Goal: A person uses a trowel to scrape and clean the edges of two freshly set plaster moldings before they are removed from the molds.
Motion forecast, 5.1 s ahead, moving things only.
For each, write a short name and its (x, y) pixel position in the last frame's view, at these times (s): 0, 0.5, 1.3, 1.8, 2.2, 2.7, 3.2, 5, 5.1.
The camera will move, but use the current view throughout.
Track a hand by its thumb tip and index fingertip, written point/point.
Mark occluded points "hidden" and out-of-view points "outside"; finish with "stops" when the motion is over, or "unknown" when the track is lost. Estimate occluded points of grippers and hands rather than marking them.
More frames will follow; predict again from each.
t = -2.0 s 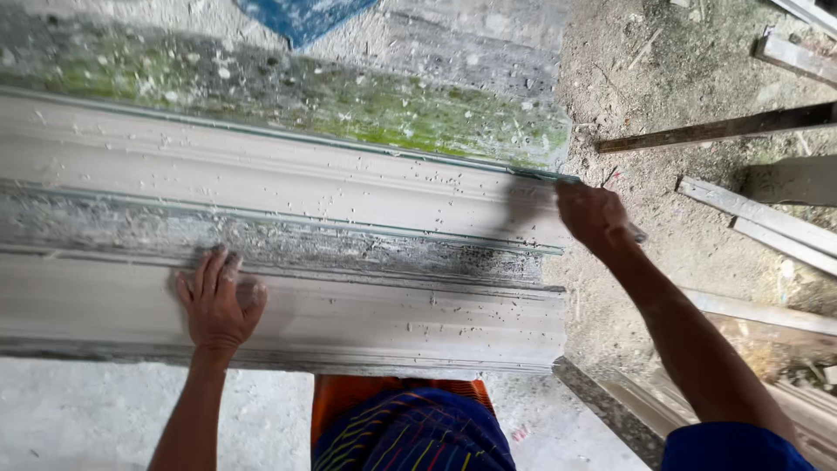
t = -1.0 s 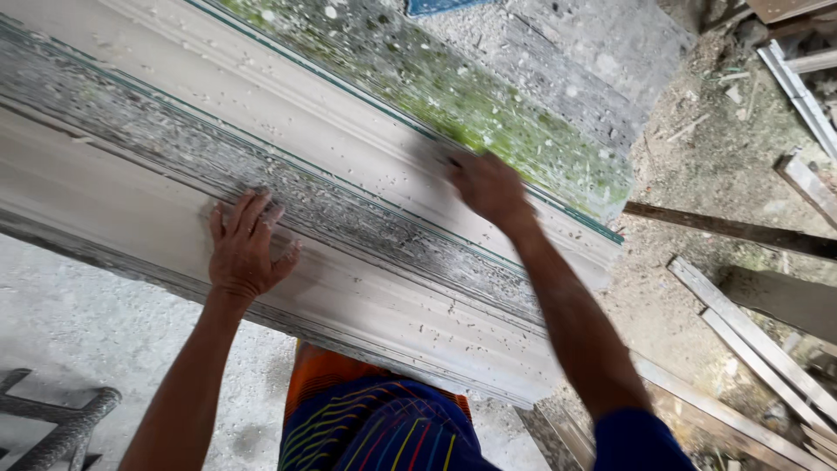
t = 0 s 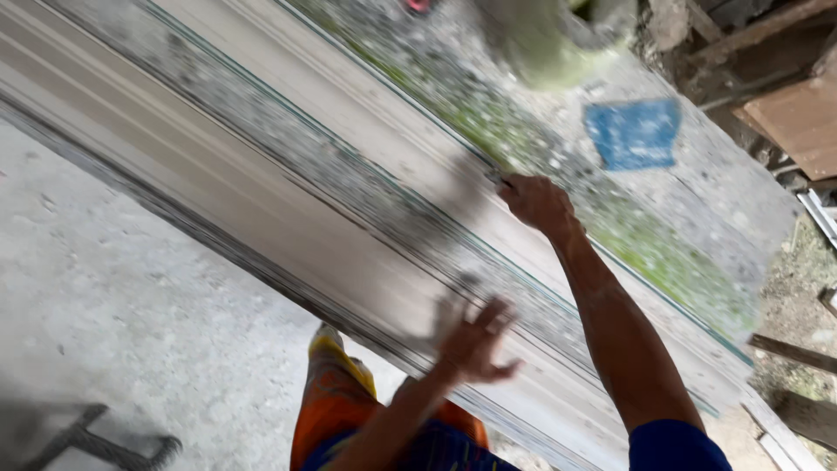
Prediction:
small metal scraper trowel: (513, 188) outside outside outside outside outside outside outside outside
left hand: (518, 362)/(519, 312) (57, 281)/(5, 261) outside outside outside outside outside outside outside
right hand: (494, 188)/(500, 181) outside outside outside outside outside outside outside outside

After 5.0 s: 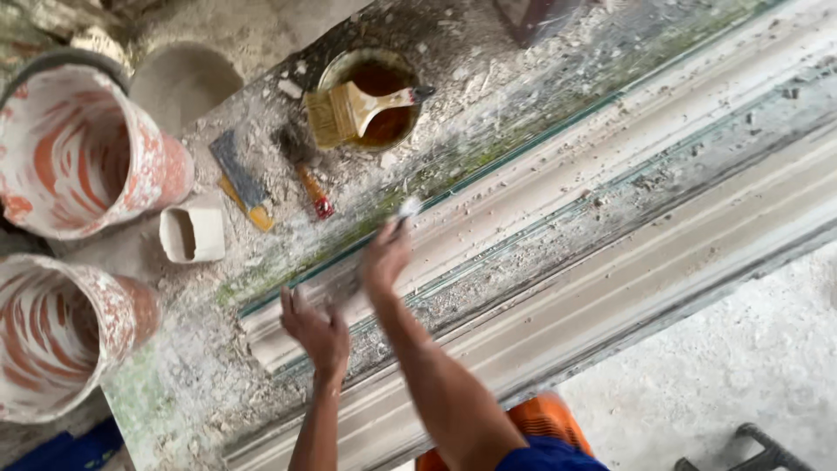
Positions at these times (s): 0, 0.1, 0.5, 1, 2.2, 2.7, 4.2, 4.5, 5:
small metal scraper trowel: (390, 238) (390, 234) (620, 104) (764, 16) outside outside outside outside outside
left hand: (329, 301)/(296, 287) (346, 274)/(308, 257) (352, 258)/(319, 248) (457, 189)/(411, 186) (769, 24)/(724, 19) (773, 28)/(736, 17) outside/(817, 168) outside outside
right hand: (396, 213)/(410, 211) (393, 215)/(401, 214) (630, 73)/(614, 90) (756, 19)/outside outside outside outside outside outside

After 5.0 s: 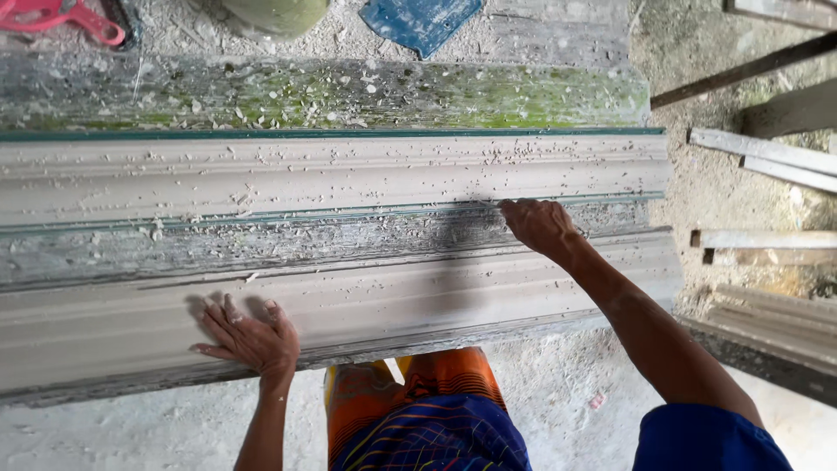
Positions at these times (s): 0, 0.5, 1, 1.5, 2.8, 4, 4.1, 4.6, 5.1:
small metal scraper trowel: (526, 213) (705, 214) (691, 207) (653, 213) (369, 189) outside outside outside outside
left hand: (269, 301)/(226, 296) (336, 303)/(289, 312) (360, 289)/(319, 306) (366, 293)/(322, 306) (422, 284)/(371, 290) outside outside outside outside
right hand: (510, 214)/(511, 215) (703, 220)/(684, 208) (673, 207)/(657, 197) (652, 214)/(645, 207) (370, 200)/(384, 181) outside outside outside outside

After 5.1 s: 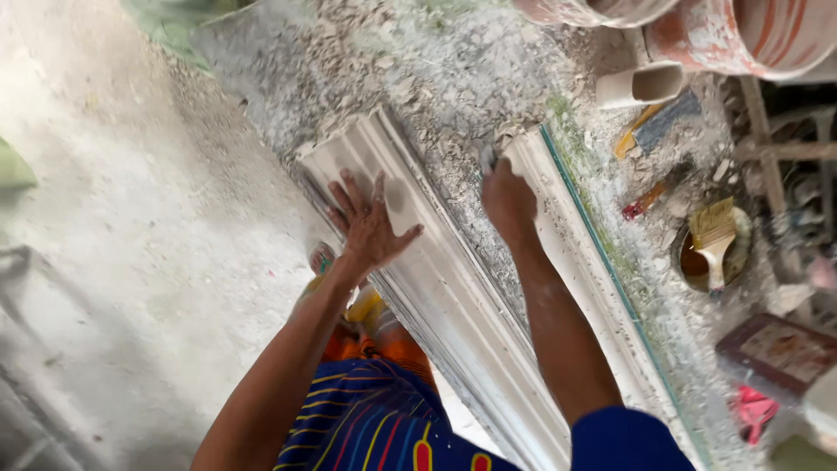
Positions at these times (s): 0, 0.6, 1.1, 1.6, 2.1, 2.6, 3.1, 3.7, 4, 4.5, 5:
small metal scraper trowel: (492, 165) (496, 187) (503, 196) (508, 221) (488, 205) (496, 219) (217, 4) (238, 74) (269, 25) (322, 170) (467, 271)
left hand: (422, 229)/(379, 170) (426, 227)/(380, 170) (429, 225)/(380, 168) (432, 224)/(382, 167) (427, 226)/(379, 168) (408, 229)/(372, 180) outside outside/(230, 7) outside/(232, 33) (166, 43)/(157, 32) (421, 97)/(425, 94)
right hand: (480, 172)/(492, 176) (489, 192)/(498, 202) (498, 197)/(505, 207) (496, 246)/(503, 218) (474, 193)/(477, 175) (488, 230)/(484, 196) (215, 31)/(219, 5) (245, 74)/(244, 91) (239, 26)/(254, 64) (302, 177)/(325, 174) (474, 257)/(477, 253)

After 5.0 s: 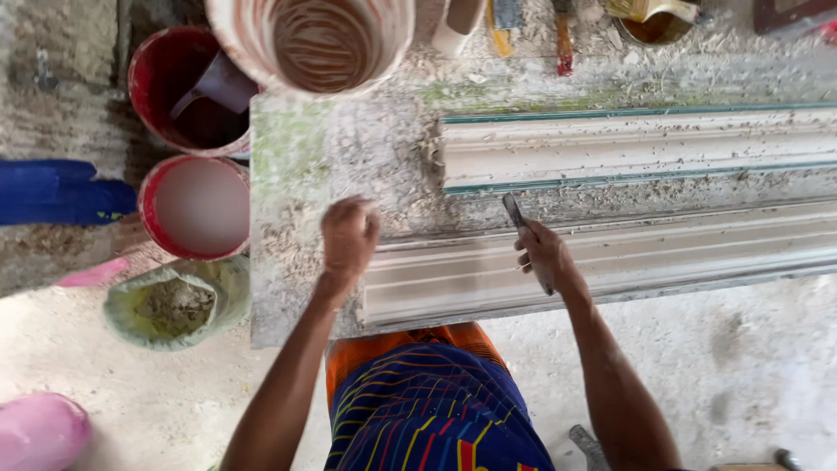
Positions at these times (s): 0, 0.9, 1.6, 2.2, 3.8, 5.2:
small metal scraper trowel: (527, 241) (525, 190) (513, 219) (488, 187) (622, 177) (790, 173)
left hand: (377, 212)/(377, 208) (437, 186)/(437, 175) (463, 192)/(466, 154) (429, 199)/(452, 162) (448, 155)/(428, 152) (734, 137)/(698, 106)
right hand: (520, 231)/(518, 221) (525, 194)/(506, 185) (532, 205)/(520, 204) (505, 173)/(493, 178) (652, 173)/(641, 166) (810, 165)/(806, 163)

